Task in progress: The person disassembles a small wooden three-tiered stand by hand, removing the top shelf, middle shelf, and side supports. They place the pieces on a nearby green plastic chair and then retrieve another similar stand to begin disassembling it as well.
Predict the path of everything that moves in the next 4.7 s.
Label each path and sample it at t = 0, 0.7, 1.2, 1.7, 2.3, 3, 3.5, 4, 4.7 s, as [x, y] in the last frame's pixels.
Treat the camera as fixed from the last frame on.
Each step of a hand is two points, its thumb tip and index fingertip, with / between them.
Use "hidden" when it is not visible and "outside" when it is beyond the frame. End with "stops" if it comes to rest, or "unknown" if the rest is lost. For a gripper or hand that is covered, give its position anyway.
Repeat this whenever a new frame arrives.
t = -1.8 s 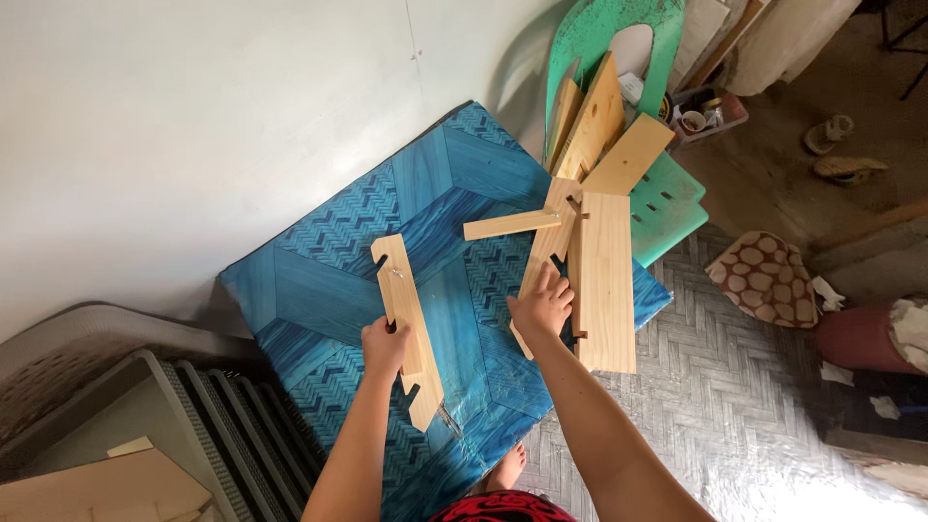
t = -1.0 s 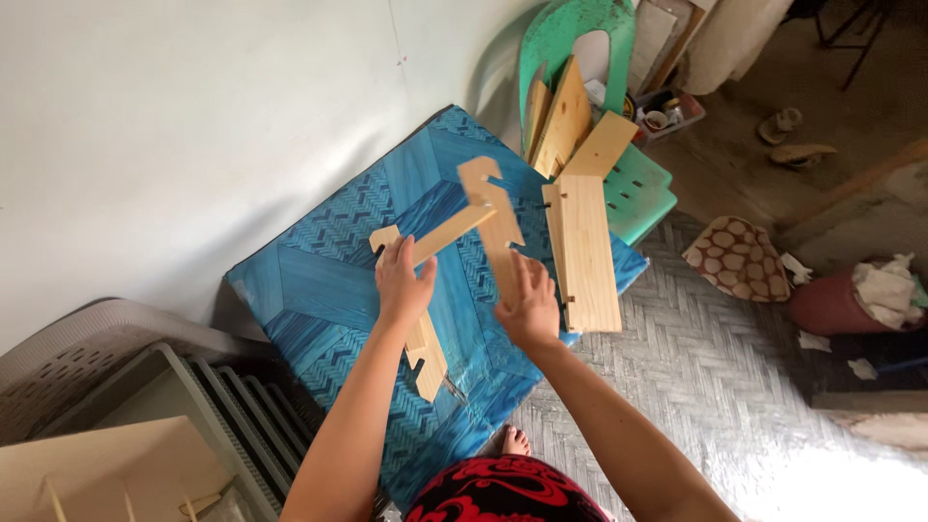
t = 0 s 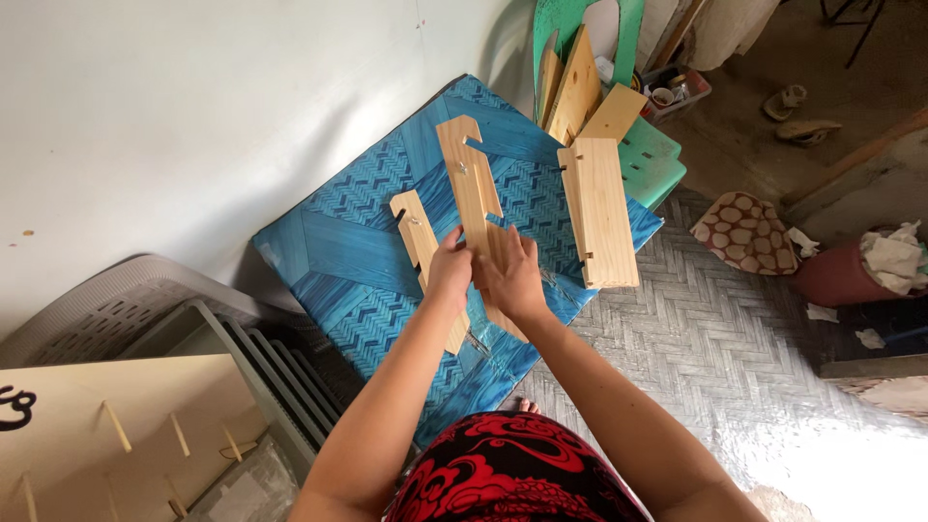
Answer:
notched wooden side support with pivoting leg: [480, 220] [488, 233] [511, 242] [480, 247] [487, 242] [489, 237] [484, 220] stops
left hand: [473, 248]/[473, 221] [492, 254]/[477, 237] [506, 264]/[502, 257] [483, 260]/[483, 258] [490, 259]/[483, 254] [495, 250]/[493, 242] [523, 255]/[526, 249] [562, 241]/[563, 236] [568, 232]/[559, 221]
right hand: [486, 261]/[517, 228] [504, 263]/[520, 240] [522, 266]/[538, 245] [517, 281]/[525, 259] [548, 269]/[554, 254] [560, 269]/[566, 258] [584, 280]/[590, 269] [628, 272]/[634, 257] [630, 238]/[625, 222]

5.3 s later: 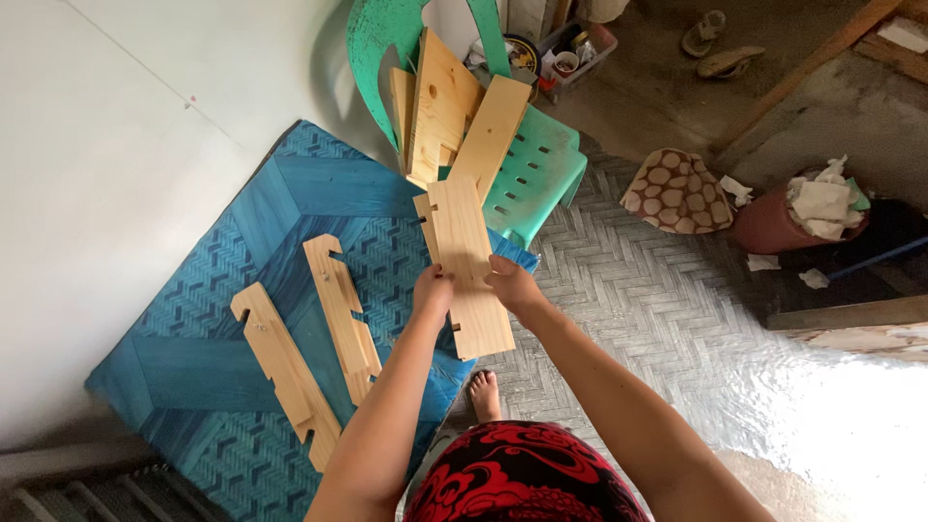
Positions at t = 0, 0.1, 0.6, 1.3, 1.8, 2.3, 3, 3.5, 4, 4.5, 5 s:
grooved wooden shelf: [470, 268] [468, 266] [501, 210] [574, 137] [546, 180] [529, 180] [534, 165] stops
plain wooden shelf: [426, 229] [426, 229] [426, 229] [426, 229] [426, 229] [426, 229] [426, 229] [426, 229] [488, 266] [493, 267] [515, 230]
left hand: [450, 275]/[449, 267] [450, 272]/[452, 266] [495, 230]/[487, 225] [518, 200]/[508, 182] [456, 204]/[449, 193] [430, 216]/[427, 207] [424, 220]/[422, 210] [436, 250]/[429, 241] [465, 276]/[462, 270] [485, 279]/[486, 262] [492, 239]/[491, 227]
right hand: [488, 280]/[489, 264] [485, 273]/[488, 256] [504, 221]/[496, 230] [575, 165]/[570, 162] [551, 200]/[551, 203] [538, 201]/[538, 204] [529, 200]/[527, 198] [499, 222]/[493, 217] [513, 252]/[512, 245] [514, 274]/[512, 251] [531, 243]/[532, 222]

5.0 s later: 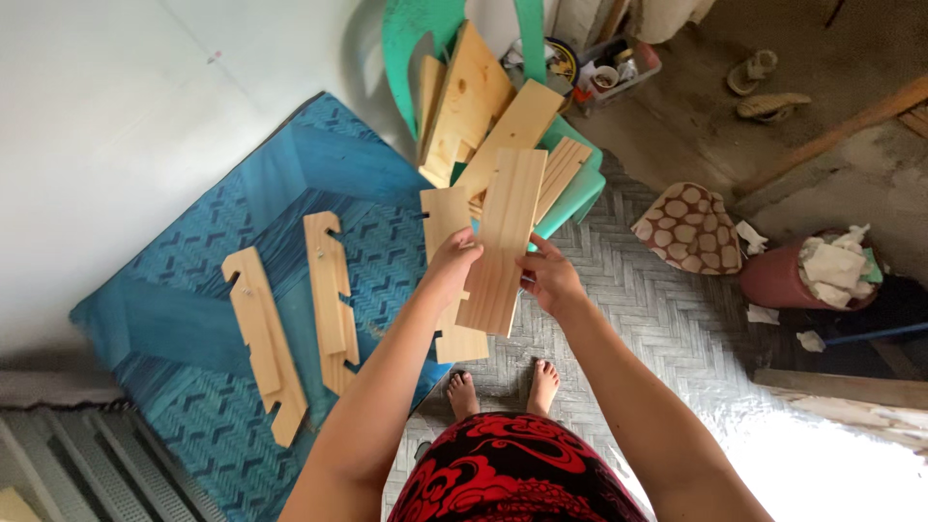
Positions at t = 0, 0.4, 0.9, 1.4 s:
plain wooden shelf: [502, 242] [562, 196] [554, 183] [538, 191]
left hand: [480, 245]/[482, 232] [481, 195]/[476, 182] [470, 173]/[462, 161] [457, 166]/[452, 155]
right hand: [519, 257]/[525, 234] [569, 218]/[575, 201] [555, 205]/[561, 195] [536, 215]/[547, 209]

